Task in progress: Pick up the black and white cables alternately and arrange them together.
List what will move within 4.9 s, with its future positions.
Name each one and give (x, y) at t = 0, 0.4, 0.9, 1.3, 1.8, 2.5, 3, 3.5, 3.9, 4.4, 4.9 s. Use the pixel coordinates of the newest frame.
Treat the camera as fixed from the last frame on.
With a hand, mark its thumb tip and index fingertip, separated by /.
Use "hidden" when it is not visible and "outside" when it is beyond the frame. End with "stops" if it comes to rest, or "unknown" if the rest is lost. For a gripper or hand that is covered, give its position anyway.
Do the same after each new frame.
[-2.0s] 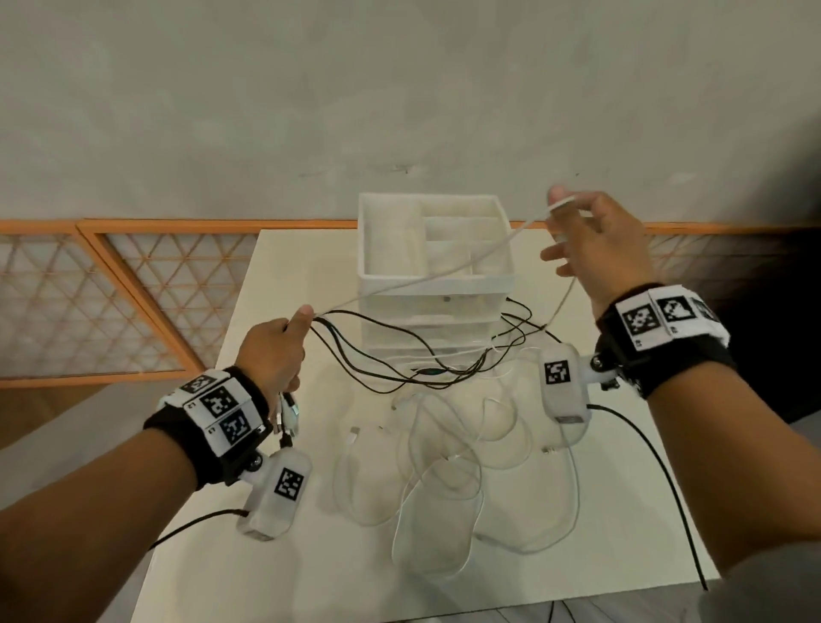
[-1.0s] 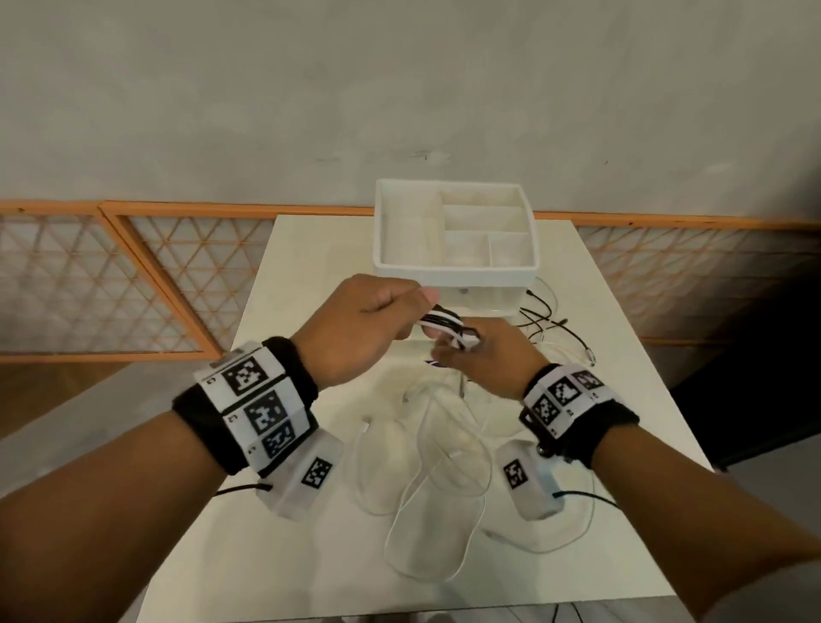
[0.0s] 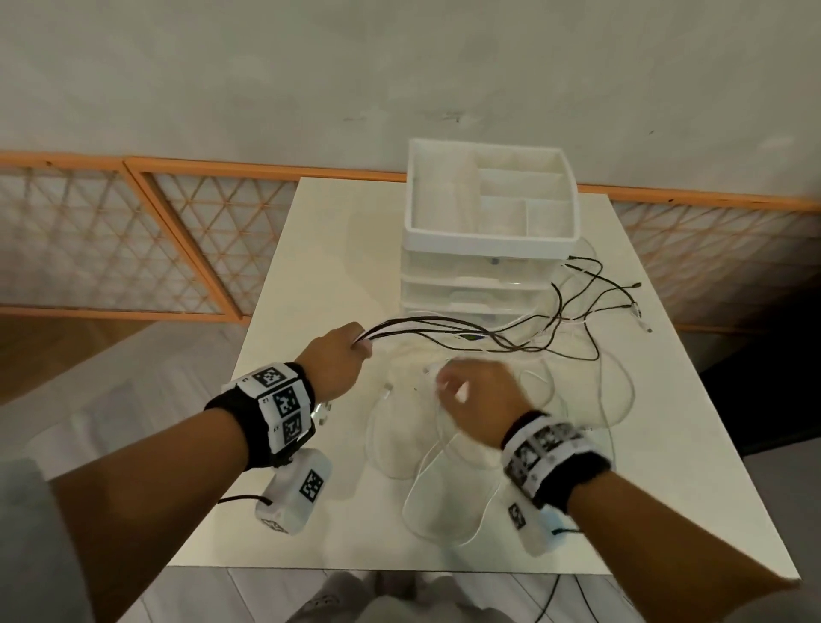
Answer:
bundle of black and white cables: (475, 331) (476, 336) (453, 293) (473, 299) (458, 314) (446, 311) (447, 326) (480, 319) (467, 329) (473, 322) (495, 234)
white cable: (385, 473) (409, 412) (446, 367) (442, 333) (446, 234) (536, 335) (591, 160) (572, 43) (616, 243) (532, 205) hidden
left hand: (360, 343)/(364, 358) (385, 338)/(369, 357) (401, 300)/(395, 322) (424, 284)/(389, 283) (416, 305)/(401, 322) (350, 269)/(350, 277) (345, 271)/(340, 297) (435, 277)/(431, 293) (408, 280)/(372, 308) (406, 261)/(378, 295) (461, 202)/(429, 249)
right hand: (440, 388)/(438, 386) (384, 435)/(388, 441) (421, 315)/(422, 329) (442, 383)/(457, 407) (467, 235)/(459, 250) (578, 317)/(575, 345) (652, 163)/(633, 179) (626, 88)/(604, 82) (665, 205)/(649, 200) (569, 264)/(602, 195) (567, 293)/(584, 309)

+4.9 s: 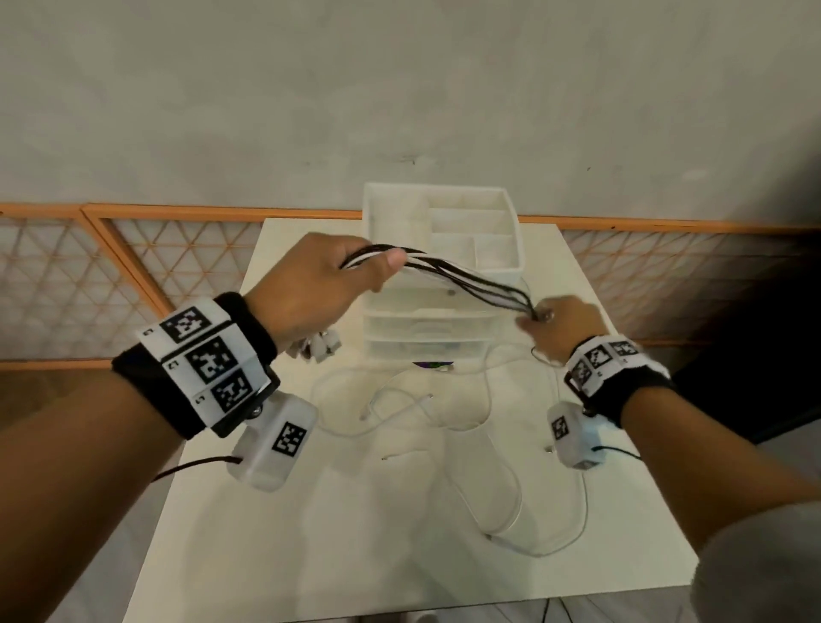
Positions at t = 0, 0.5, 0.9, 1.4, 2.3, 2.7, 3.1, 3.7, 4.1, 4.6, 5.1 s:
bundle of black and white cables: (443, 270) (437, 359) (459, 340) (464, 363) (419, 341) (421, 321) (408, 346) (416, 350) (420, 363) (444, 326) (455, 341)
white cable: (568, 543) (568, 543) (568, 543) (557, 552) (440, 415) (453, 353) (530, 275) (566, 247) (566, 242) hidden hidden
left hand: (402, 246)/(376, 288) (391, 331)/(372, 369) (411, 338)/(397, 376) (374, 345)/(365, 373) (397, 347)/(388, 372) (385, 306)/(374, 328) (328, 276)/(300, 306) (327, 290)/(303, 320) (335, 309)/(301, 339) (469, 340)/(452, 351) (387, 339)/(349, 366)
right hand: (517, 319)/(533, 334) (465, 361)/(462, 303) (473, 359)/(477, 332) (567, 499)/(570, 470) (441, 359)/(438, 365) (455, 364)/(458, 367) (547, 252)/(534, 260) (594, 190)/(572, 213) (580, 200)/(582, 185) (415, 366)/(421, 346) (538, 383)/(530, 360)

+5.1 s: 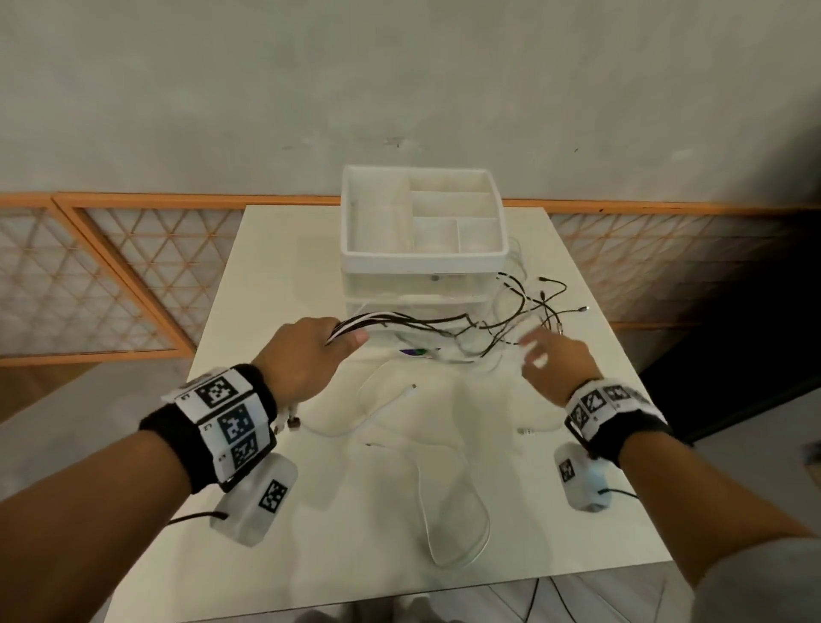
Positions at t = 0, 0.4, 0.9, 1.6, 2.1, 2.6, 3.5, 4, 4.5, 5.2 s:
bundle of black and white cables: (436, 326) (438, 348) (432, 329) (398, 319) (396, 341) (407, 359) (426, 369) (423, 379) (427, 369) (409, 342)
white cable: (340, 433) (547, 374) (400, 398) (460, 398) (487, 377) (558, 241) hidden hidden hidden hidden
thin white cable: (449, 564) (449, 564) (449, 564) (449, 564) (449, 564) (449, 564) (449, 564) (449, 564) (417, 592) (377, 291)
left hand: (366, 326)/(328, 354) (360, 336)/(339, 351) (387, 321)/(386, 338) (344, 273)/(314, 294) (290, 267)/(262, 305) (318, 309)/(283, 336) (360, 370)/(364, 401) (331, 382)/(307, 404) (344, 352)/(336, 376) (350, 323)/(342, 347)
right hand: (523, 367)/(515, 344) (538, 439)/(526, 434) (400, 406)/(391, 408) (498, 365)/(506, 380) (552, 311)/(557, 338) (582, 185)/(575, 181) (471, 365)/(474, 365) (450, 456)/(453, 446) (438, 455)/(443, 449) (429, 298)/(431, 301)

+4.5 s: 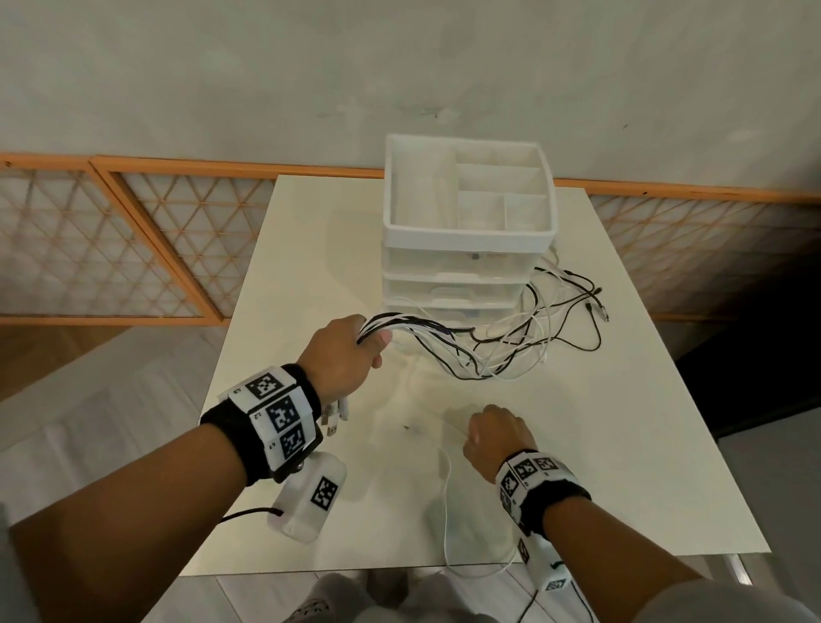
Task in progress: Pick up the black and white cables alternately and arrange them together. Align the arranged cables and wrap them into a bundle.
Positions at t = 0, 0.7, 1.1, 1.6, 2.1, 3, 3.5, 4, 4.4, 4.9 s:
bundle of black and white cables: (468, 349) (453, 321) (449, 329) (457, 338) (460, 332) (444, 350) (436, 407) (449, 385) (475, 394) (433, 409)
thin white cable: (462, 568) (501, 237) (637, 220) (586, 188) (575, 186) hidden hidden hidden hidden hidden
left hand: (385, 328)/(375, 351) (394, 299)/(385, 322) (377, 301)/(354, 320) (367, 317)/(330, 336) (382, 300)/(342, 321) (432, 333)/(411, 368) (380, 397)/(376, 413) (374, 376)/(391, 381) (390, 392)/(394, 401) (404, 409)/(408, 423)
right hand: (468, 435)/(473, 429) (480, 276)/(483, 279) (582, 261)/(597, 310) (587, 217)/(602, 265) (577, 243)/(586, 261) (423, 370)/(435, 363) (443, 427)/(452, 394) (511, 390)/(508, 385) (516, 406)/(521, 352) (418, 423)/(413, 400)

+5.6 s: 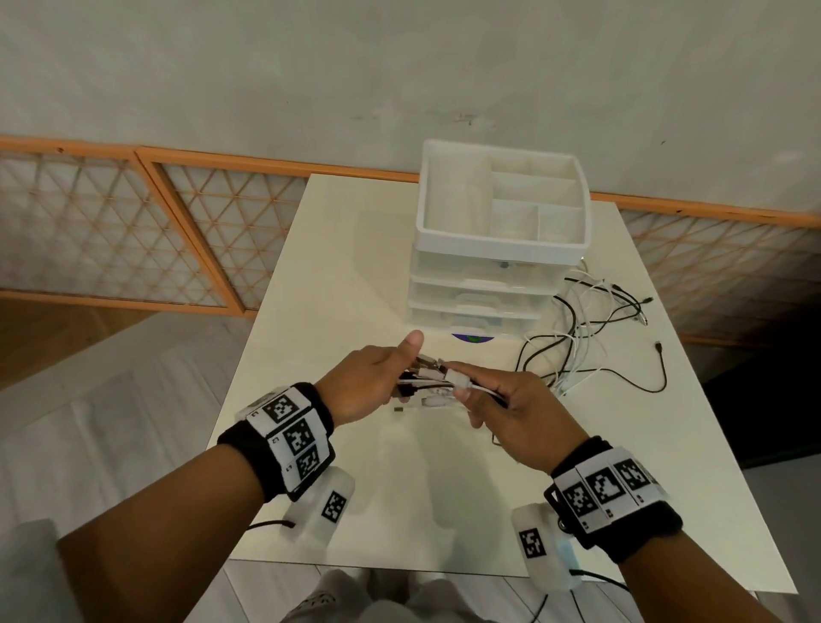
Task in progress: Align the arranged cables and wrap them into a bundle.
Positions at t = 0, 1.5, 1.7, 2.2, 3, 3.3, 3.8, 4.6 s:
bundle of black and white cables: (455, 383) (445, 389) (453, 384) (461, 395) (431, 388) (429, 399) (432, 393) (425, 391)
left hand: (421, 328)/(417, 389) (462, 387)/(450, 381) (448, 368)/(438, 369) (411, 349)/(396, 355) (414, 364)/(417, 377) (383, 362)/(409, 376) (380, 358)/(402, 379) (372, 339)/(422, 376)
right hand: (460, 385)/(442, 361) (415, 402)/(456, 315) (423, 417)/(430, 366) (509, 435)/(521, 425) (402, 397)/(407, 359) (411, 417)/(418, 398) (422, 409)/(417, 388) (413, 405)/(409, 386)

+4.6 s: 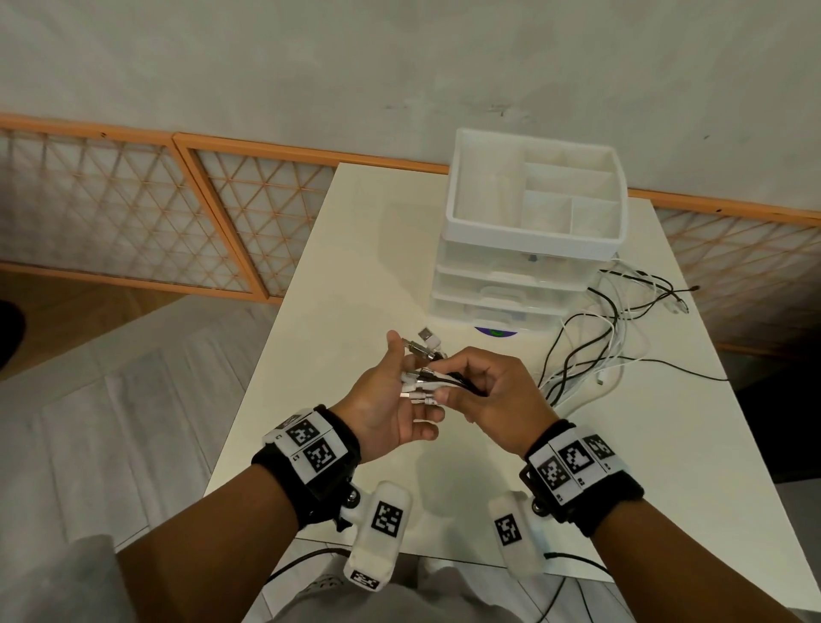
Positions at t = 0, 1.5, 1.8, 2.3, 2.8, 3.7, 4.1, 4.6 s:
bundle of black and white cables: (449, 380) (449, 371) (448, 369) (445, 369) (445, 364) (485, 379) (505, 344) (488, 329)
left hand: (398, 326)/(446, 366) (427, 345)/(447, 354) (451, 359)/(433, 368) (435, 337)/(427, 372) (429, 341)/(434, 357) (474, 328)/(431, 372) (431, 292)/(393, 330) (437, 221)/(408, 263)
right hand: (436, 394)/(433, 375) (426, 387)/(452, 364) (442, 386)/(449, 376) (441, 371)/(444, 377) (438, 369)/(441, 366) (471, 396)/(485, 389) (602, 353)/(590, 346) (520, 346)/(531, 294)

